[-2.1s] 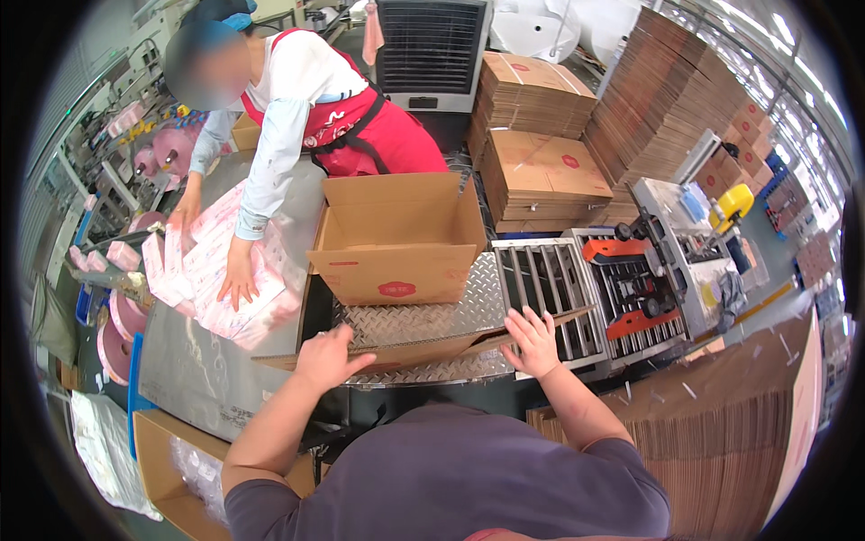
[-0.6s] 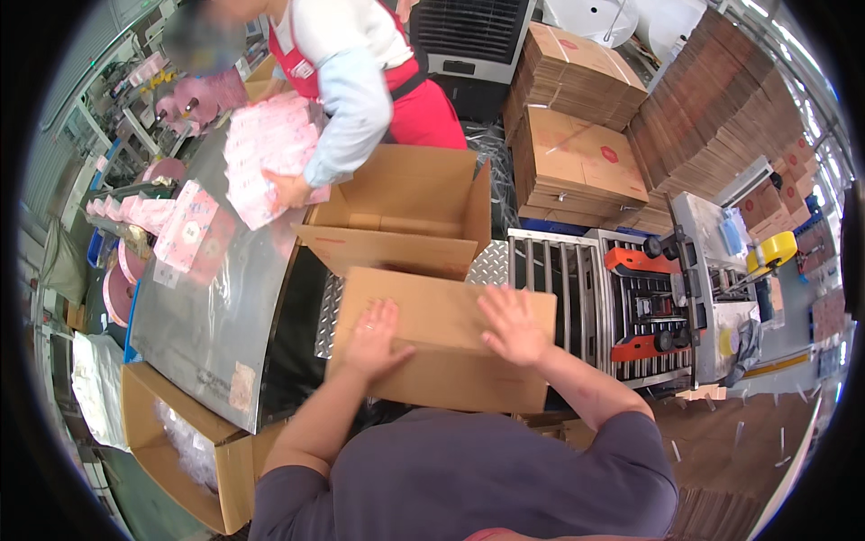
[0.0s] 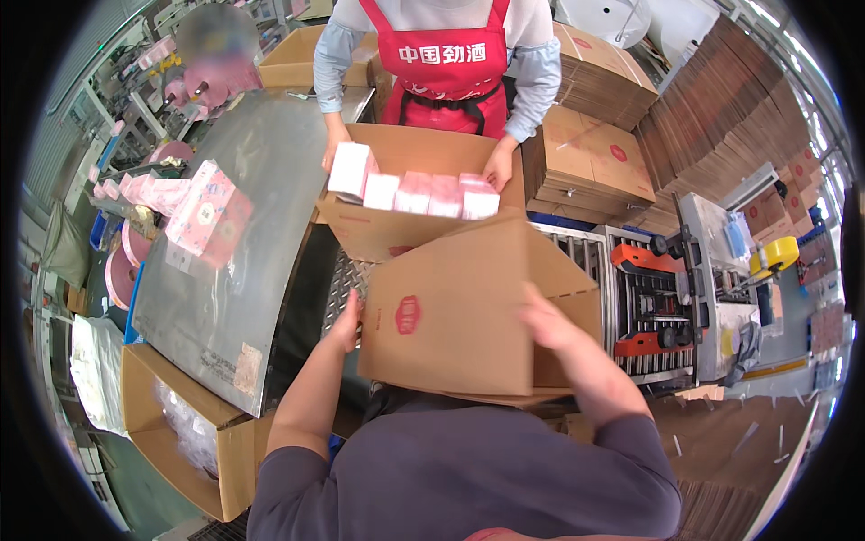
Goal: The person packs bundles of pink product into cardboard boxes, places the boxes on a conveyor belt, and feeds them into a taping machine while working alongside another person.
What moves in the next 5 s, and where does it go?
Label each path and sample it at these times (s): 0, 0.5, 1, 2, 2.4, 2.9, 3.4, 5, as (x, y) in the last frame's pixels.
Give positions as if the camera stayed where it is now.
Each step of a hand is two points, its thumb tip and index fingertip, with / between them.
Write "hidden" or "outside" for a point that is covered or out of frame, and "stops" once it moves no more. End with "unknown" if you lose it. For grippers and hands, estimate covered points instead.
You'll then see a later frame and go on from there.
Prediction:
brown cardboard box with red logo: (466, 311) (469, 333) (450, 316) (389, 305) stops
small clear plastic packet: hidden hidden hidden hidden (190, 400) (190, 421) (190, 416) (210, 315)
left hand: (350, 286)/(379, 297) (373, 325)/(370, 314) (346, 317)/(359, 326) (195, 405)/(183, 413) (191, 397)/(189, 394) (188, 429)/(183, 425) (191, 436)/(188, 435) (205, 321)/(203, 315)
right hand: (513, 319)/(498, 291) (572, 335)/(591, 323) (576, 327)/(569, 334) (484, 326)/(501, 304) (491, 321)/(501, 312) (495, 320)/(500, 320) (486, 321)/(489, 318) (488, 352)/(498, 338)

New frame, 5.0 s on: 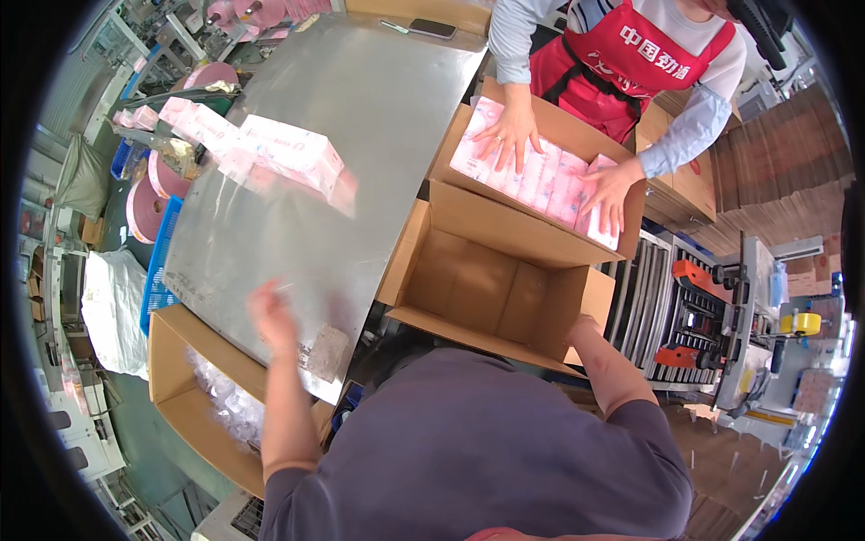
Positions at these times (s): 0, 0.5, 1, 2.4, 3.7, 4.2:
row of five pink tissue packs: hidden hidden (301, 140) (285, 150) (276, 214) (275, 213)
left hand: (273, 295)/(271, 287) (222, 303)/(205, 292) (277, 145)/(266, 135) (284, 191)/(273, 163) (278, 291)/(258, 248) (302, 276)/(276, 244)
right hand: (567, 344)/(575, 331) (491, 291)/(501, 270) (341, 182)/(340, 140) (348, 180)/(368, 142) (366, 239)/(363, 203) (365, 233)/(361, 197)

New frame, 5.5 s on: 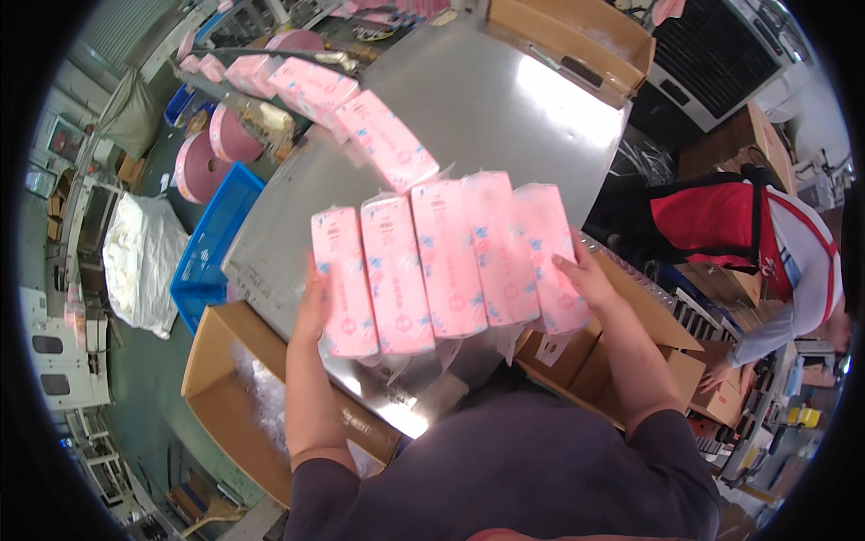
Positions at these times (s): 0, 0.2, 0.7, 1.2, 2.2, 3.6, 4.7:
row of five pink tissue packs: (449, 264) (455, 265) (637, 345) (593, 355) (567, 355) stops
row of five pink tissue packs: hidden hidden hidden hidden (438, 181) (474, 192) (433, 291)
left hand: (326, 274)/(331, 260) (338, 261)/(365, 257) (472, 255)/(501, 264) (549, 349)/(560, 319) (434, 175)/(410, 145) (407, 120)/(382, 112) (313, 324)/(318, 316)
right hand: (558, 254)/(563, 230) (562, 237)/(531, 247) (722, 331)/(692, 328) (619, 373)/(620, 372) (518, 275)/(527, 233) (492, 201)/(496, 165) (545, 261)/(547, 228)

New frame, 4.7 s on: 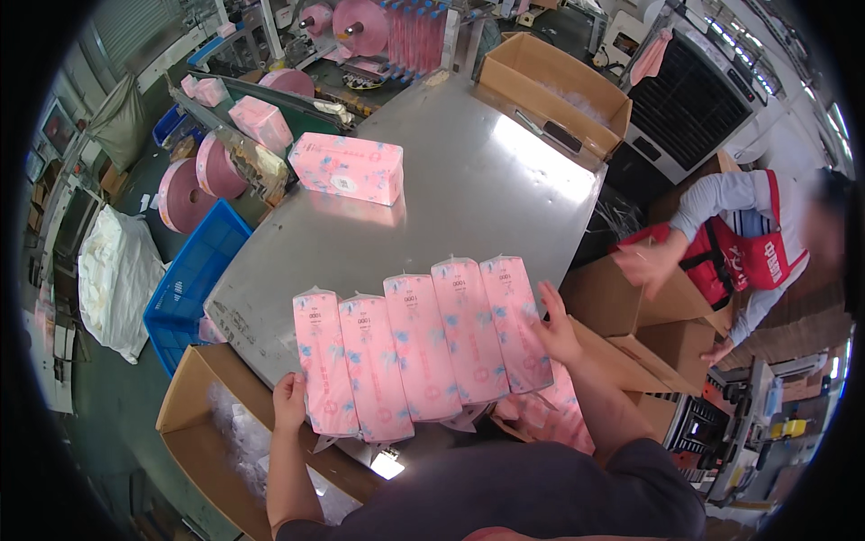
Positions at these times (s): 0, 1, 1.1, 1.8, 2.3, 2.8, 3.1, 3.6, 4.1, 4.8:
brown cardboard box with red logo: (588, 399) (588, 399) (588, 399) (588, 399) (607, 424) (600, 417) (603, 419) (688, 416) (711, 426) (732, 476)
row of five pink tissue packs: (422, 346) (580, 415) (572, 410) (592, 417) (597, 419) (597, 419) hidden hidden hidden hidden
left hand: (300, 371)/(304, 363) (540, 354)/(530, 357) (546, 365)/(526, 353) (540, 435)/(559, 399) (564, 473)/(568, 444) (557, 399)/(547, 365) (548, 398)/(536, 380) (659, 405)/(657, 387) (623, 446)/(620, 436) (567, 411)/(562, 406)
right hand: (529, 320)/(530, 289) (651, 415)/(631, 415) (629, 418)/(617, 420) (609, 459)/(615, 435) (625, 435)/(642, 415) (626, 434)/(644, 421) (625, 436)/(637, 422) (686, 423)/(693, 415) (683, 450)/(692, 446) unknown

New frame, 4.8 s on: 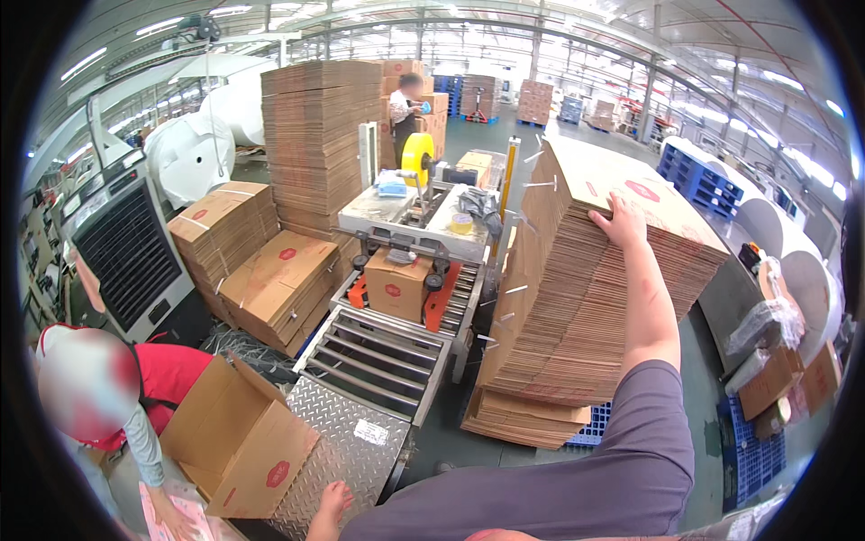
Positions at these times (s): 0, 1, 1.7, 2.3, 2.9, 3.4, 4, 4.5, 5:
brown cardboard box with red logo: (632, 189) (316, 480) (308, 453) (334, 440) (327, 488) (336, 451) (346, 472) (317, 492) (317, 479)
left hand: (340, 484)/(342, 484) outside (293, 498)/(281, 511) (342, 475)/(306, 460) outside (285, 513)/(300, 507) outside outside outside
right hand: (593, 209)/(610, 189) (340, 366)/(330, 328) (362, 435)/(369, 422) (298, 389)/(274, 378) (366, 400)/(374, 403) (313, 523)/(296, 503) (399, 377)/(408, 381) (362, 403)/(361, 379) (364, 424)/(357, 411)

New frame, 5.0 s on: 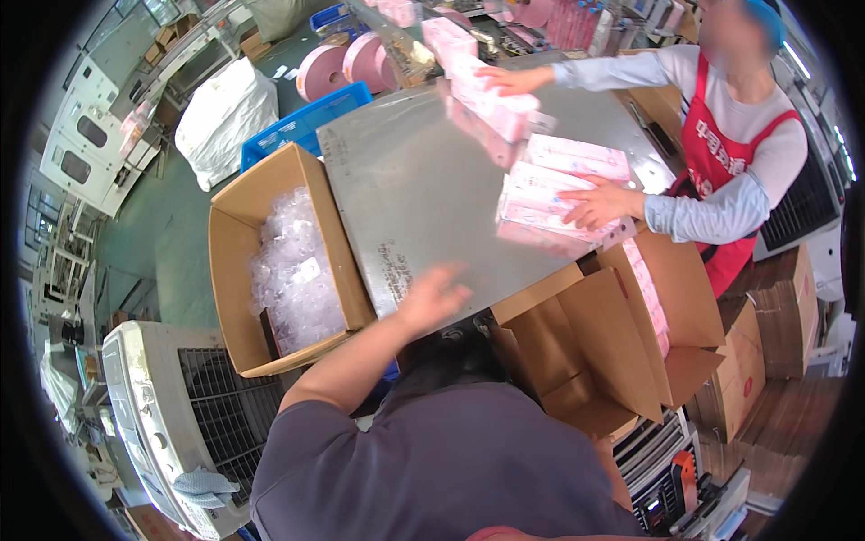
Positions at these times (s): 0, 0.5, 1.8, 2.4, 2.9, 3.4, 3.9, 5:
brown cardboard box with red logo: (574, 352) (573, 354) (570, 349) (566, 348) (571, 349) (565, 353) (573, 355) (588, 314)
small clear plastic packet: hidden (310, 276) (314, 275) (311, 270) (318, 279) (576, 364) hidden hidden
pink tissue pack: hidden hidden (510, 141) (510, 141) (510, 141) (510, 141) (510, 141) (561, 194)
pink tissue pack: hidden hidden hidden (475, 59) (475, 59) (475, 59) (475, 59) (517, 104)
left hand: (467, 294)/(461, 268) (330, 282)/(322, 280) (306, 274)/(308, 275) (323, 272)/(324, 269) (303, 272)/(305, 273) (565, 360)/(567, 357) (552, 242)/(556, 221) (534, 150)/(532, 131)
right hand: (596, 433)/(608, 430) (598, 431)/(608, 430) (589, 426)/(596, 434) (587, 427)/(595, 428) (590, 427)/(591, 428) (584, 424)/(592, 425) (588, 423)/(599, 422) (544, 245)/(580, 224)

